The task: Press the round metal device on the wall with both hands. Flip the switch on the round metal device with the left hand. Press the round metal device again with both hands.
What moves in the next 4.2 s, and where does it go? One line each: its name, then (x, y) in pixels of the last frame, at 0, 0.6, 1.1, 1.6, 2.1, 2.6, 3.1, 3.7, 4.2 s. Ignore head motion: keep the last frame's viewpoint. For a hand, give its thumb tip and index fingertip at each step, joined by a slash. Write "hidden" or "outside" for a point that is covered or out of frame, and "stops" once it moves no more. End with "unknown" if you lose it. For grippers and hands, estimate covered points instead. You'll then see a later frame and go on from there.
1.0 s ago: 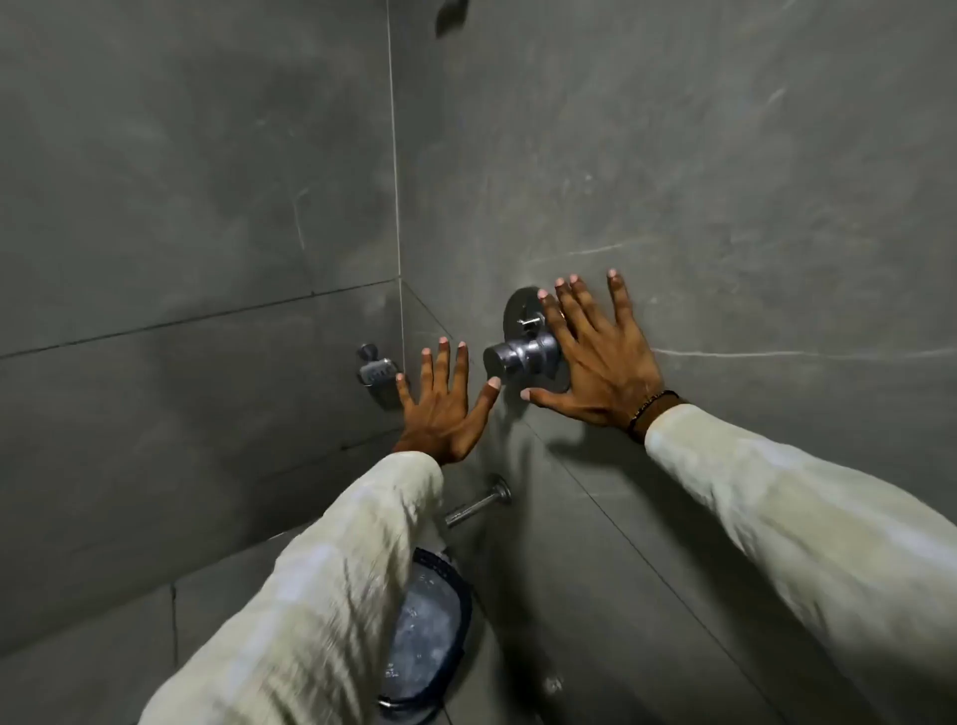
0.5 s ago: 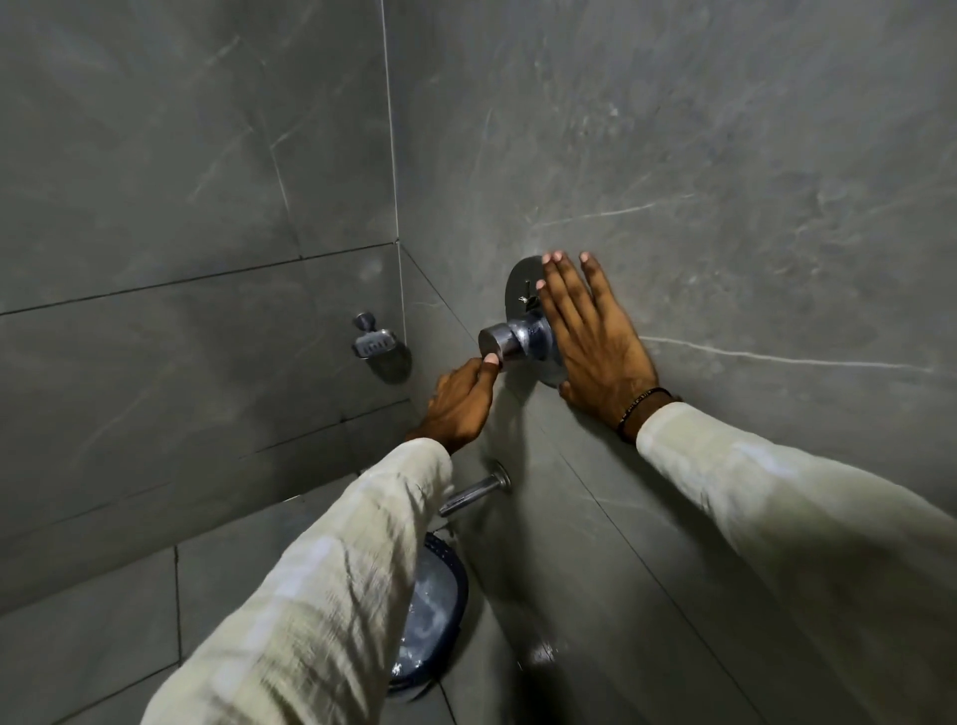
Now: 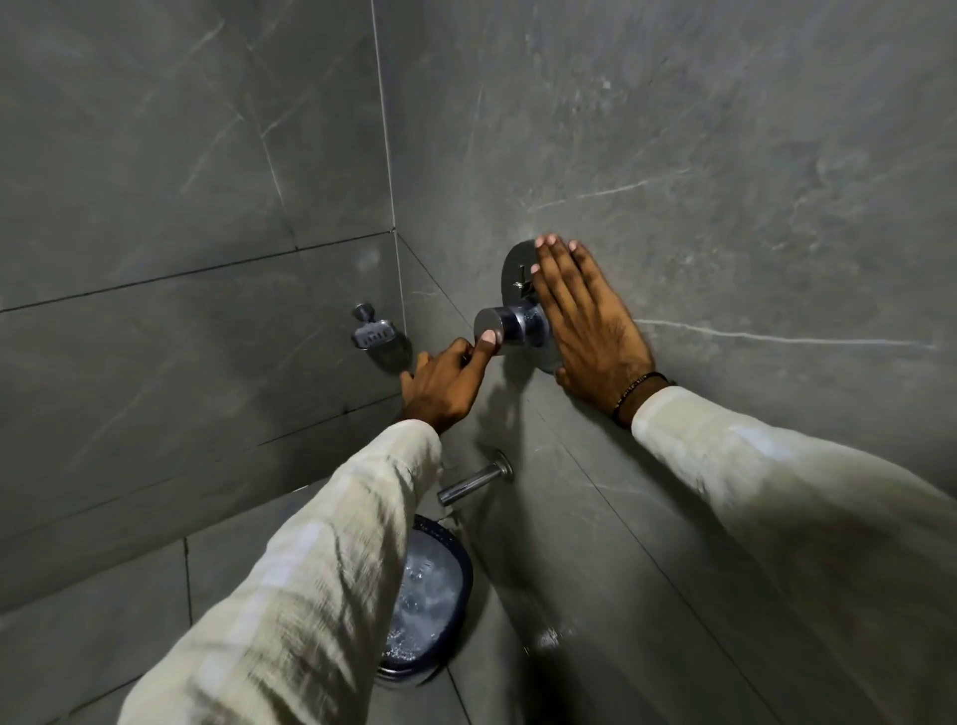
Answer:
chrome shower mixer handle: (499, 326) (543, 316) (543, 316) (543, 316) (543, 316) (543, 316) (543, 316) (543, 316) hidden
left hand: (486, 331)/(480, 370) (497, 305)/(484, 299) (522, 290)/(523, 283) (523, 292)/(522, 280) (518, 290)/(520, 273) (520, 288)/(523, 280) (526, 297)/(524, 281) (523, 318)/(521, 276) (617, 390)/(565, 285)
right hand: (539, 344)/(535, 250) (539, 339)/(537, 247) (534, 345)/(539, 249) (553, 348)/(537, 254) (551, 357)/(533, 258) (551, 353)/(531, 260) (550, 356)/(532, 261) (547, 357)/(528, 261) (669, 395)/(703, 197)

